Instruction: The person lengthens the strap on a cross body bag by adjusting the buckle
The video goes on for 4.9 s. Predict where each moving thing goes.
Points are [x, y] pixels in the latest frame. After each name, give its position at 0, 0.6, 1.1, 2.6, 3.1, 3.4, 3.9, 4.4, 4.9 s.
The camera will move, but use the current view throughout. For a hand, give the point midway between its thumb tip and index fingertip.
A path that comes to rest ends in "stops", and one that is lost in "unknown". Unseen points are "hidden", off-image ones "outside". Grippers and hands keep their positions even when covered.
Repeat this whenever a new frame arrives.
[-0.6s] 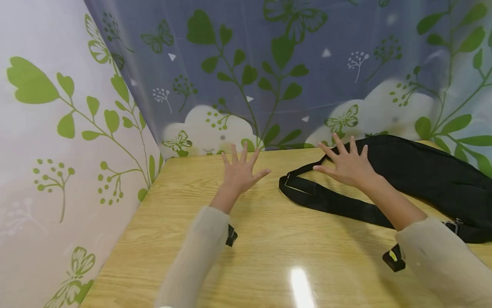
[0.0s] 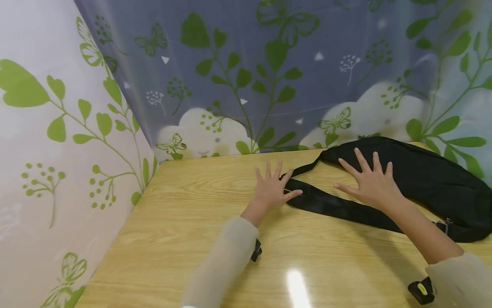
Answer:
black crossbody bag with strap: [419, 174] [419, 174] [412, 171] [369, 170] [361, 170] [351, 170] [323, 172] [322, 172] [311, 173]
right hand: [333, 171] [385, 184] [412, 198] unknown

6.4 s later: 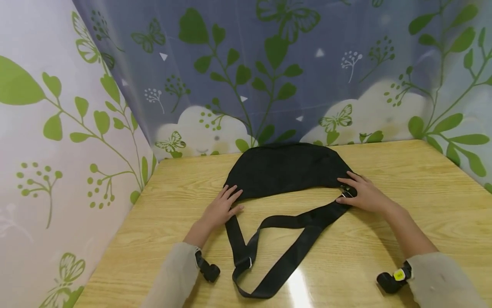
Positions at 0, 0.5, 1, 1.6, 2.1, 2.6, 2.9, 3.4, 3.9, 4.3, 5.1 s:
left hand: [243, 197] [263, 202] [334, 230] [320, 222] [294, 206] [316, 197] [321, 194] stops
right hand: [333, 188] [337, 191] [339, 195] [340, 197] [334, 195] [333, 195] [333, 195] [331, 193] [329, 195] stops

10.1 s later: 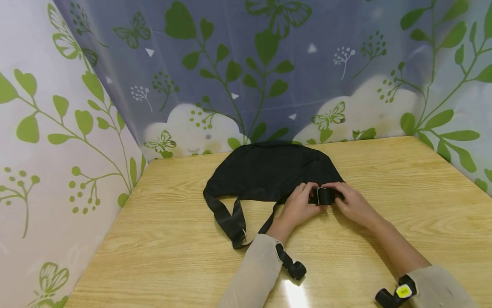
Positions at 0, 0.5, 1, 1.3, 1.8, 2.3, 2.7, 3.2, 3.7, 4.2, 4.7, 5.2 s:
black crossbody bag with strap: [272, 173] [273, 173] [273, 172] [276, 172] [281, 172] stops
left hand: [318, 194] [319, 194] [319, 193] [318, 193] [317, 193] [318, 193] [317, 192] [318, 194] [317, 193] [318, 192] [314, 192] [305, 186]
right hand: [325, 190] [326, 188] [327, 189] [330, 187] [329, 188] [330, 188] [336, 185] [325, 189] [329, 188] [329, 187] [318, 193] [320, 189]

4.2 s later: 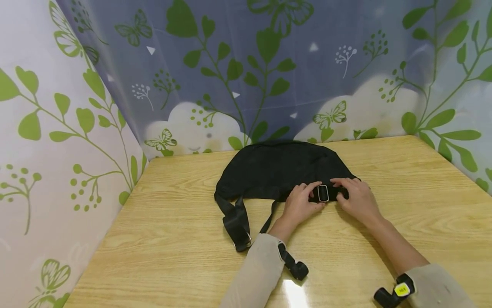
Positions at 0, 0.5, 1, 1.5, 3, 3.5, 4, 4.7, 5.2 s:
left hand: [319, 191] [315, 191] [306, 185] [305, 184] [306, 183] [310, 184] [307, 184] [312, 188] [314, 189]
right hand: [330, 186] [319, 193] stops

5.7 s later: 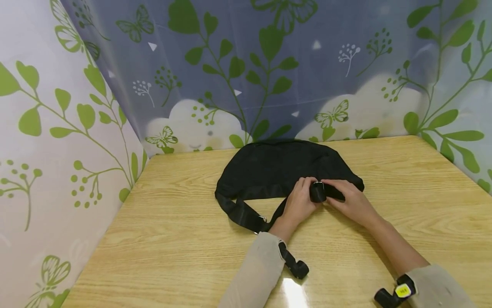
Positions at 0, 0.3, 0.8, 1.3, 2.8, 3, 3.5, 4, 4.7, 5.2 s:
right hand: [321, 189] [322, 189] [325, 186] [328, 185] [330, 186] [335, 184] [331, 184] [329, 187] [332, 186] [323, 184]

